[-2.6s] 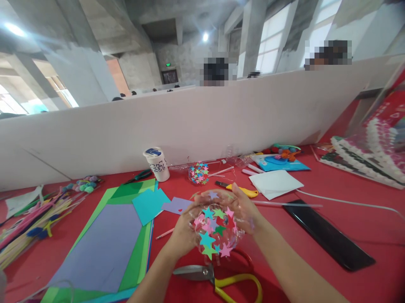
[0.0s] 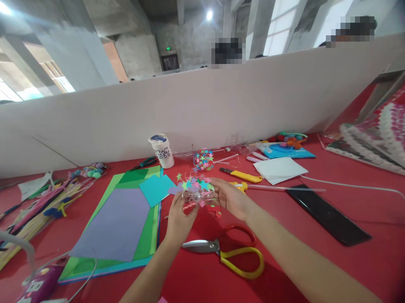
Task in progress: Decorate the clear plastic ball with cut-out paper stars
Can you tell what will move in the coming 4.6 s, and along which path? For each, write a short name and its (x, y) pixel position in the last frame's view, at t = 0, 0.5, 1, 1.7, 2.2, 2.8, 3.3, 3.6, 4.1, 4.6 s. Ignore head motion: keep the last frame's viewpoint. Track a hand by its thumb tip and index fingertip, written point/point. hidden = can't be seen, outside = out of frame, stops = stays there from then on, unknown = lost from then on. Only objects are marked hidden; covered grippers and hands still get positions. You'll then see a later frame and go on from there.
clear plastic ball with paper stars: (195, 193) (204, 207) (208, 207) (211, 205) stops
yellow hot glue gun: (240, 187) (240, 187) (240, 187) (240, 187) (240, 187) (240, 187) (240, 187) (240, 187) (254, 177) (257, 211)
left hand: (195, 204)/(192, 195) (191, 226)/(197, 216) (188, 219)/(193, 215) (187, 197)/(186, 190) (210, 198)/(205, 186) (217, 200)/(220, 204) (202, 213)/(198, 214) (203, 225)/(195, 226) (224, 236)/(213, 240) (213, 215)/(207, 218)
right hand: (209, 181)/(209, 183) (206, 194)/(205, 191) (213, 192)/(213, 190) (217, 191)/(217, 190) (219, 197)/(218, 199) (218, 209)/(215, 213) (236, 255)/(232, 251) (246, 206)/(249, 209) (255, 193)/(253, 189) (248, 217)/(244, 227)

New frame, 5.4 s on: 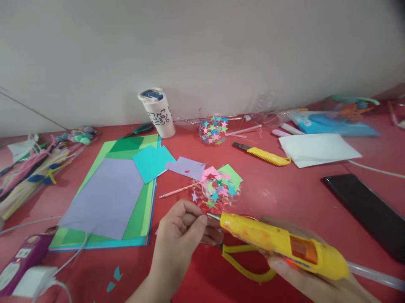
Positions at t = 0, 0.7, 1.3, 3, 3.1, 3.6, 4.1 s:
yellow hot glue gun: (288, 247) (287, 246) (287, 247) (270, 187) (273, 189) stops
small red paper star: (209, 220) (209, 220) (209, 220) (235, 234) (237, 235) (245, 248) (248, 222)
left hand: (209, 215)/(201, 219) (210, 216)/(201, 221) (212, 215)/(201, 220) (232, 232)/(230, 239) (232, 233)/(232, 242) (237, 245)/(244, 256) (233, 231)/(235, 236)
right hand: (265, 255)/(253, 229) (258, 254)/(249, 233) (257, 252)/(249, 248) (272, 188)/(285, 205) (271, 195)/(279, 203) (254, 251)/(253, 257) (255, 221)/(257, 232)

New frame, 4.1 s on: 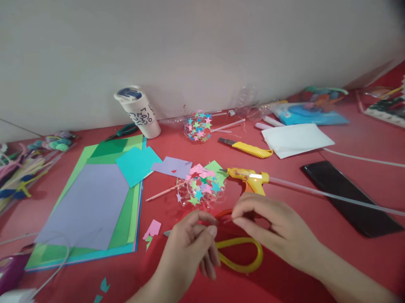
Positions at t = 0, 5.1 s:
small red paper star: (230, 219) (215, 204)
right hand: (236, 217)/(238, 228) (222, 201)/(230, 214)

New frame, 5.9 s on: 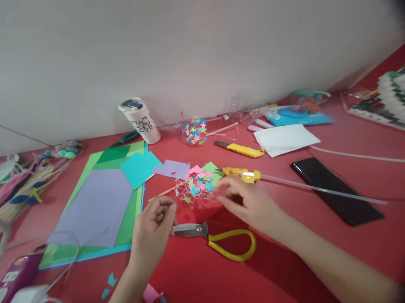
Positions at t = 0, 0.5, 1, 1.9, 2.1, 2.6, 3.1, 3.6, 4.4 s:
scissors with yellow and red handles: (208, 231) (208, 231) (208, 231) (208, 231) (207, 231) (210, 231) (218, 210) (216, 221) (297, 234)
large red paper sheet: (215, 274) (215, 274) (215, 274) (215, 274) (215, 274) (215, 274) (222, 281) (229, 277) outside
left hand: (177, 205)/(177, 209) (183, 223)/(184, 228) (178, 222)/(179, 226) (147, 210)/(149, 212) (153, 223)/(156, 223) (158, 240)/(163, 236) (170, 262)/(180, 235) (192, 301)/(194, 246) (55, 294)/(62, 269)
right hand: (219, 196)/(220, 196) (204, 207)/(200, 205) (204, 206)/(196, 202) (215, 216)/(215, 218) (228, 242)/(223, 236) (244, 239)/(230, 234) (250, 224)/(244, 219) (252, 237)/(245, 232) (357, 294)/(359, 278)

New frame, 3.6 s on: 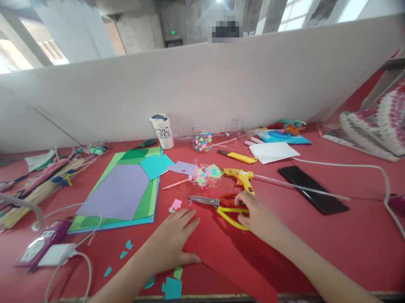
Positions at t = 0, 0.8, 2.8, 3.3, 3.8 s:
scissors with yellow and red handles: (218, 204) (276, 201) (235, 198) stops
large red paper sheet: (228, 246) (181, 179) hidden hidden hidden
left hand: (197, 263)/(200, 223) (132, 196)/(132, 189) (194, 239)/(203, 216) (193, 294)/(204, 272) (182, 254)/(178, 273)
right hand: (246, 214)/(240, 208) (309, 228)/(309, 218) unknown

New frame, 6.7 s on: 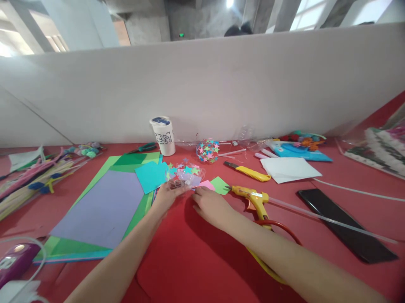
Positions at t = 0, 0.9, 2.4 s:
clear plastic ball with paper stars: (184, 177) (193, 176) (183, 168)
pink paper piece: (206, 185) (206, 185) (204, 170)
left hand: (192, 187)/(187, 188) (199, 190)/(193, 189) (191, 178)/(187, 179)
right hand: (195, 204)/(194, 203) outside (207, 182)/(206, 174)

